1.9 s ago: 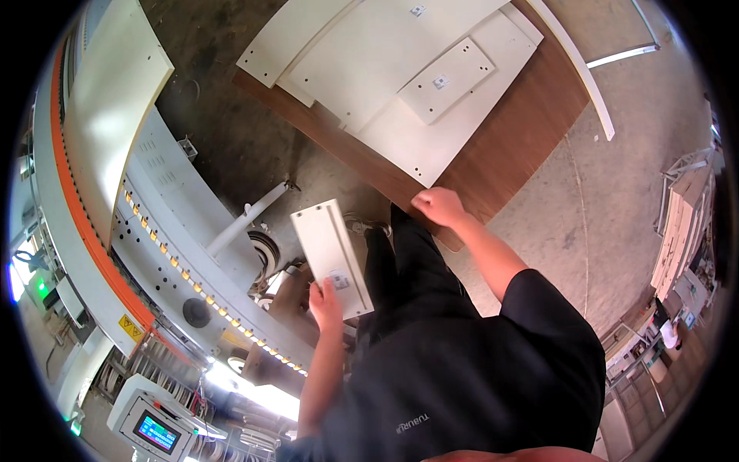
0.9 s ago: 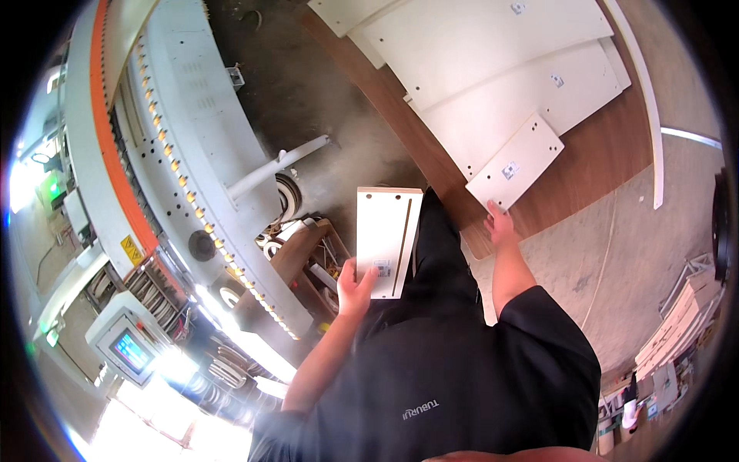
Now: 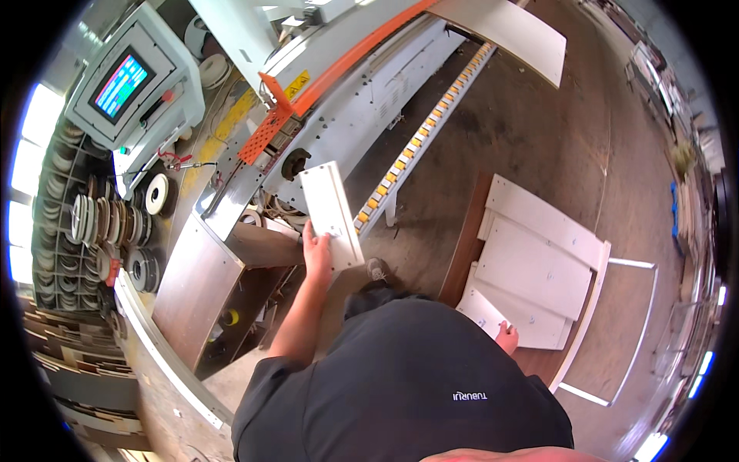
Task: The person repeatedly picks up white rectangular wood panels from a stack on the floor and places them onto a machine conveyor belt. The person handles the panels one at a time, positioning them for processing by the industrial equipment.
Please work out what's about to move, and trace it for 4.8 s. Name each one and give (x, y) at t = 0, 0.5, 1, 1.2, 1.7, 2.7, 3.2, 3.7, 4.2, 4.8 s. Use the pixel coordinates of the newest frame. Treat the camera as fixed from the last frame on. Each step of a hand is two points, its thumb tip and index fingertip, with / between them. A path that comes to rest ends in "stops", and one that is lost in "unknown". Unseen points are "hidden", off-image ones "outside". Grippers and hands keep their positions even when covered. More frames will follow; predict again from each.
small white grooved panel: (330, 217) (263, 182) (284, 155) (300, 136) (331, 102) (333, 31) stops
small white drilled panel: (483, 314) (473, 281) (482, 274) (481, 269) (470, 242) (350, 192) (279, 189) (297, 177) (317, 149) (454, 30)
left hand: (327, 235)/(313, 221) (275, 194)/(259, 192) (289, 170)/(273, 171) (302, 155)/(285, 154) (337, 135)/(325, 128) (334, 217)/(342, 225) (283, 206)/(271, 205) (292, 187)/(274, 187) (314, 154)/(296, 151) (377, 165)/(378, 163)
right hand: (505, 322)/(505, 331) (499, 293)/(506, 305) (504, 286)/(514, 295) (504, 283)/(514, 291) (500, 247)/(506, 240) (480, 226)/(480, 222) (473, 273)/(473, 274) (471, 275)/(471, 276) (464, 307)/(464, 310) (447, 337)/(442, 343)

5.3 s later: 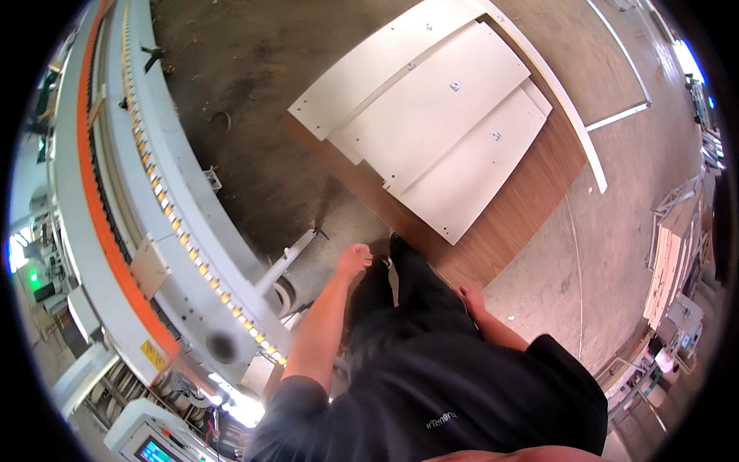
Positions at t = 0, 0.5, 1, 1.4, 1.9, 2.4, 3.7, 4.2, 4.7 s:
long white panel: (436, 104) (433, 107) (427, 134) (377, 203) (339, 266) (322, 316) (264, 345) (144, 135) (144, 135)
left hand: (366, 249)/(369, 249) (380, 163)/(378, 166) (364, 216)/(363, 215) (304, 307)/(311, 304) (269, 355)/(283, 352) (264, 382)/(266, 381) (275, 368)/(266, 371) (295, 352)/(297, 346) (388, 350)/(390, 354)
right hand: (454, 290)/(459, 295) (468, 316)/(466, 324) (458, 287)/(458, 293) (443, 195)/(438, 201) (430, 207)/(426, 212) (477, 200)/(472, 199) (400, 296)/(410, 299) (395, 274)/(398, 278) (448, 250)/(447, 254)

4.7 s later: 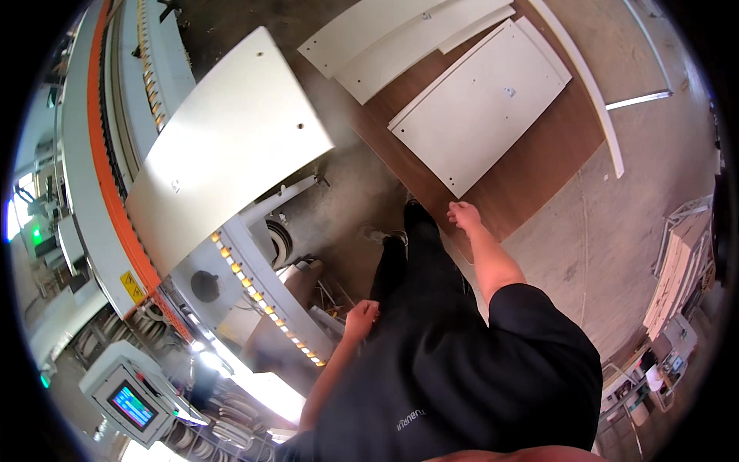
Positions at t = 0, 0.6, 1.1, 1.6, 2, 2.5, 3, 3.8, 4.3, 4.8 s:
wide white grooved panel: (476, 110) (473, 110) (458, 123) (387, 188) (337, 258) (280, 315) (279, 281) (287, 274) (270, 301) (269, 316)
air blow gun with long nozzle: (187, 380) (187, 380) (187, 380) (187, 380) (187, 380) (187, 380) (187, 380) (207, 440) (254, 383) (298, 373)
left hand: (375, 303)/(377, 308) (370, 290)/(371, 292) (388, 201)/(389, 202) (306, 268)/(316, 277) (262, 334)/(280, 335) (255, 358)/(245, 362) (211, 368)/(207, 370) (202, 429)/(202, 426) (265, 380)/(264, 381) (312, 373)/(313, 373)
right hand: (452, 203)/(450, 209) (473, 182)/(462, 191) (425, 225)/(411, 236) (459, 194)/(455, 201) (495, 190)/(485, 190) (439, 232)/(436, 231) (415, 272)/(417, 269) (428, 273)/(435, 270) (402, 268)/(402, 262) (398, 268)/(398, 272)

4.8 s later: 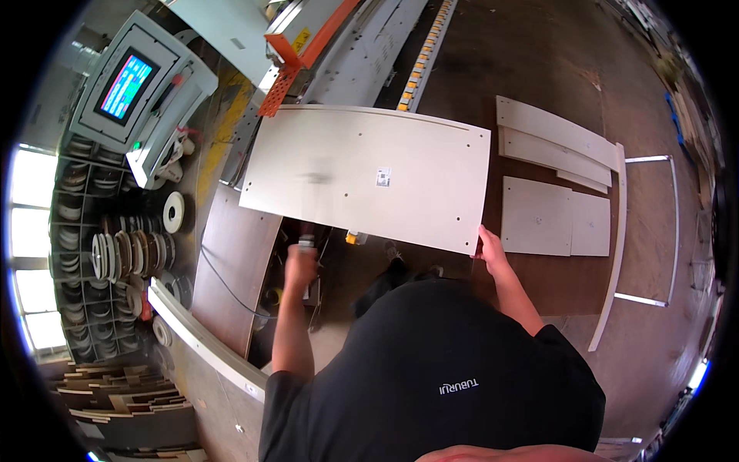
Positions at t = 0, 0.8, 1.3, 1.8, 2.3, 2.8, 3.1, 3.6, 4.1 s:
wide white grooved panel: (364, 171) (367, 170) (363, 168) (368, 169) (353, 180) (364, 150) (376, 131) outside outside
air blow gun with long nozzle: (307, 237) (310, 298) (259, 289) (357, 297) (313, 231) (323, 198) (332, 171) (407, 223) (458, 255)
left hand: (312, 252)/(310, 254) (314, 316)/(304, 313) (272, 288)/(273, 295) (359, 307)/(357, 303) (329, 232)/(322, 223) (337, 201)/(333, 190) (346, 173)/(344, 163) (404, 232)/(390, 222) (450, 260)/(441, 247)
right hand: (483, 226)/(473, 233) (486, 219)/(477, 222) (482, 214)/(472, 220) (487, 216)/(477, 223) (448, 251)/(454, 256) (454, 222)/(456, 225) (465, 194)/(467, 196) (490, 277)/(488, 286) (473, 317)/(469, 316)

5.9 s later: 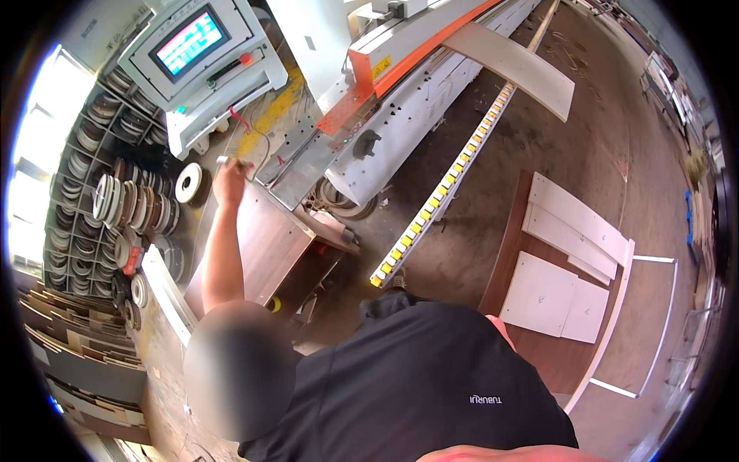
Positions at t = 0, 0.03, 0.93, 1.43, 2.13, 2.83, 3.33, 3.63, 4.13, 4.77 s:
air blow gun with long nozzle: (232, 163) (222, 161) hidden hidden hidden hidden hidden hidden (245, 121) (245, 121)
large square white panel: (538, 295) (538, 295) (538, 295) (532, 298) (512, 303) (546, 321) (579, 294) (556, 283) (539, 233) (413, 204)
left hand: (247, 168)/(242, 167) (239, 163)/(234, 162) (411, 187)/(408, 173) (436, 176)/(421, 162) (435, 175)/(419, 162) (441, 181)/(430, 165) (495, 249)/(503, 226) (516, 274)/(519, 251) (480, 242)/(463, 248) (355, 232)/(362, 238)
right hand: (482, 317)/(482, 320) (481, 318)/(482, 321) (475, 327)/(470, 334) (503, 318)/(497, 331) (466, 325)/(456, 325) (527, 369)/(523, 368) (601, 301)/(602, 310) (587, 289)/(594, 284) (563, 197)/(577, 171) (503, 231)/(496, 237)

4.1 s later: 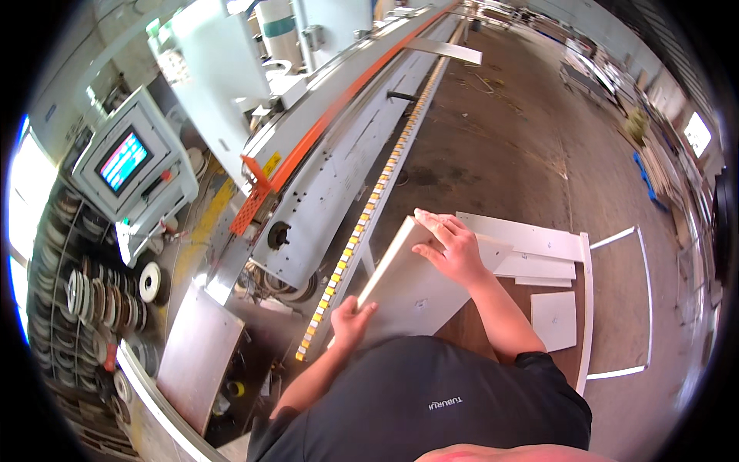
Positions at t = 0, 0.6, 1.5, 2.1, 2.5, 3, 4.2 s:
large square white panel: (421, 283) (301, 285) (269, 271) (289, 243) (315, 219) (361, 195) (361, 195)
left hand: (374, 305)/(359, 314) (270, 317)/(279, 322) (262, 319)/(276, 317) (278, 285)/(289, 280) (289, 258)/(296, 259) (403, 307)/(402, 302) (514, 311)/(517, 302)
right hand: (416, 247)/(423, 218) (410, 286)/(409, 292) (385, 318)/(389, 318) (431, 351)/(431, 355) (442, 357)/(440, 360) (454, 390)/(448, 395) (522, 357)/(520, 367)

